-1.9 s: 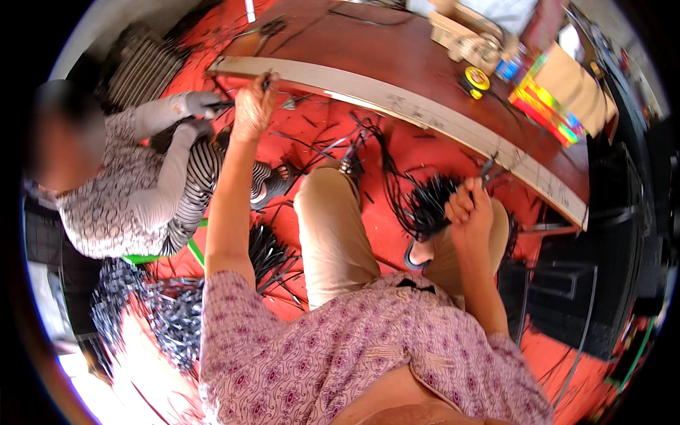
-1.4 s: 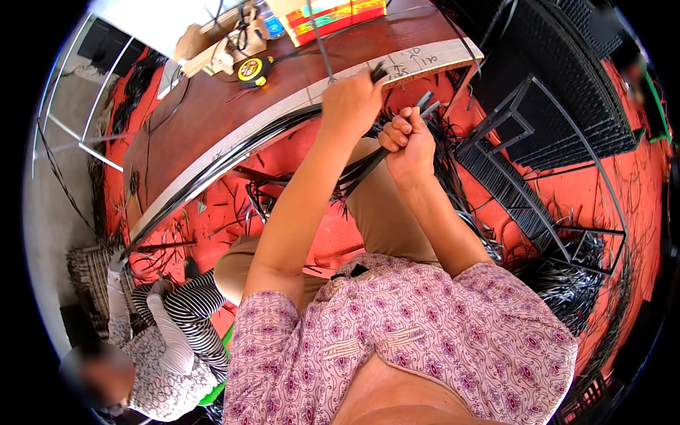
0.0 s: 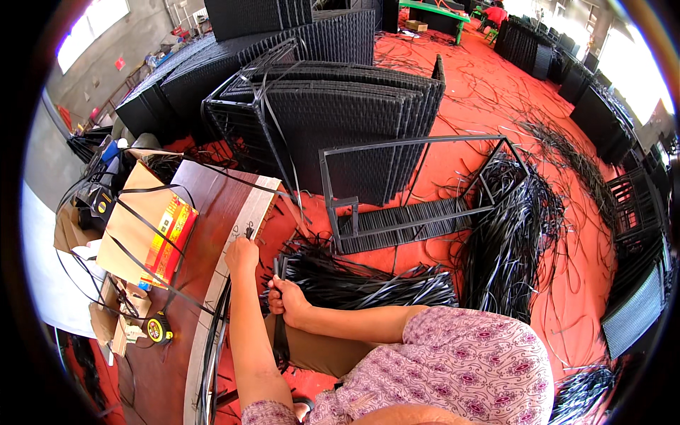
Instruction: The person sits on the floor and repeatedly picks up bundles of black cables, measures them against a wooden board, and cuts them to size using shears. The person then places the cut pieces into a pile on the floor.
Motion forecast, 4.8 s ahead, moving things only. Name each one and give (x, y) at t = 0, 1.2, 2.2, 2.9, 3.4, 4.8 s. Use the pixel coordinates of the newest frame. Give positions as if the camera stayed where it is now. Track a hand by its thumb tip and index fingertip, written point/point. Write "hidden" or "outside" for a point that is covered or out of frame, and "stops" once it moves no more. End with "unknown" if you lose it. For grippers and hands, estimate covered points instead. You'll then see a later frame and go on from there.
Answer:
thick bundle of black strips: (280, 340) (288, 339) (275, 332) (274, 408) outside (321, 378)
thin bunch of black strips: (216, 340) (209, 378) (215, 393) outside hidden hidden
left hand: (251, 240)/(246, 247) (251, 241)/(251, 246) (231, 264)/(249, 270) (208, 406)/(210, 392) outside (347, 336)/(341, 333)
right hand: (276, 276)/(274, 285) (278, 274)/(276, 284) (247, 273)/(246, 285) (239, 408)/(226, 402) outside (310, 305)/(309, 313)

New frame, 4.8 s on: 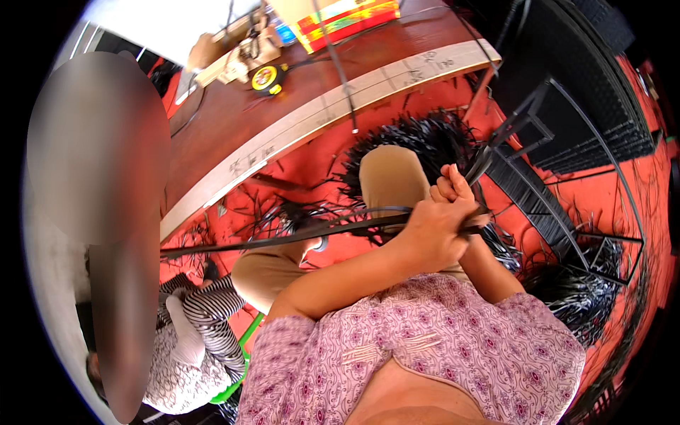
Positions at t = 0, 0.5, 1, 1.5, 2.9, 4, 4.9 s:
thick bundle of black strips: (391, 234) (424, 238) (425, 234) (435, 237) (355, 230) (318, 266) (359, 269)
thin bunch of black strips: (308, 235) (294, 136) (288, 138) (274, 155) (271, 246) hidden hidden
left hand: (471, 223)/(469, 216) (422, 84)/(416, 89) (421, 83)/(416, 88) (442, 92)/(440, 90) (341, 189)/(314, 141) (342, 230)/(343, 212) (172, 294)/(157, 332)
right hand: (455, 168)/(447, 173) (464, 177)/(455, 184) (460, 172)/(452, 181) (475, 170)/(465, 179) (340, 173)/(339, 174) (316, 174)/(319, 185) (380, 180)/(375, 199)

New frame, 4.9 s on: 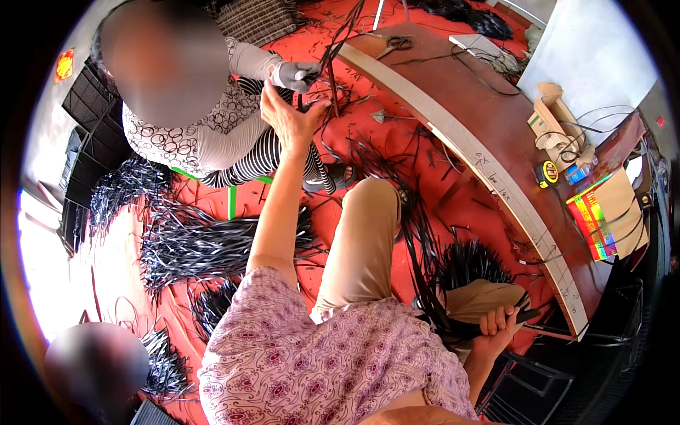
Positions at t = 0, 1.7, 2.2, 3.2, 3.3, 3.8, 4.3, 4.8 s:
thick bundle of black strips: (436, 313) (458, 338) (442, 299) (470, 344) (473, 346) stops
thin bunch of black strips: (333, 51) (513, 167) (450, 224) (517, 231) (519, 224) (526, 233) stops
left hand: (328, 102)/(267, 83) (549, 266)/(532, 266) (520, 354)/(511, 350) (568, 296)/(561, 284) (562, 296)/(557, 286) (561, 302)/(557, 294) (566, 298)/(562, 290) (564, 295)/(560, 290)
right hand: (520, 309)/(510, 313) (520, 347)/(516, 350) (516, 347)/(513, 347) (512, 339)/(509, 341) (511, 343)/(508, 344) (513, 344)/(508, 344) stops

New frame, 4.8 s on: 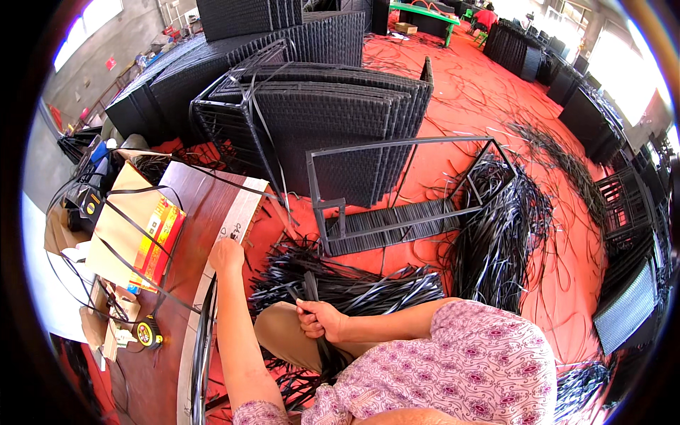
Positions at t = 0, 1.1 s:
thick bundle of black strips: (327, 356) (299, 390)
thin bunch of black strips: (203, 342) (225, 422)
left hand: (232, 244)/(230, 249) (220, 362)/(236, 354)
right hand: (300, 300)/(304, 312) (255, 388)/(243, 376)

